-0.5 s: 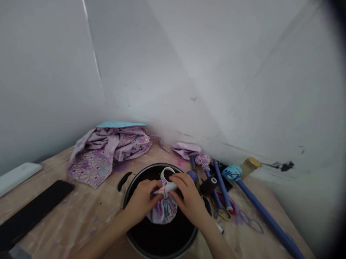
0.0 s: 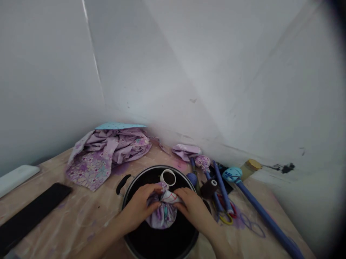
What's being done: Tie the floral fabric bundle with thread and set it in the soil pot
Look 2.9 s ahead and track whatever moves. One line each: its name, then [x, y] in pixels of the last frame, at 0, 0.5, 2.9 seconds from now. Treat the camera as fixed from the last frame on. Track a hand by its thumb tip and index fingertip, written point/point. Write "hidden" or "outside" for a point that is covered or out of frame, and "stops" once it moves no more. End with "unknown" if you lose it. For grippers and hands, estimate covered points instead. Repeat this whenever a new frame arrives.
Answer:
white rolled fabric bundle with pink thread: [170, 197] [181, 190] [192, 195]
round purple floral fabric bundle: [162, 212] [164, 211] [149, 188]
left hand: [156, 203]/[163, 192] [159, 215]/[165, 203] unknown
right hand: [176, 203]/[172, 197] [180, 198]/[179, 194] [186, 200]/[188, 194]

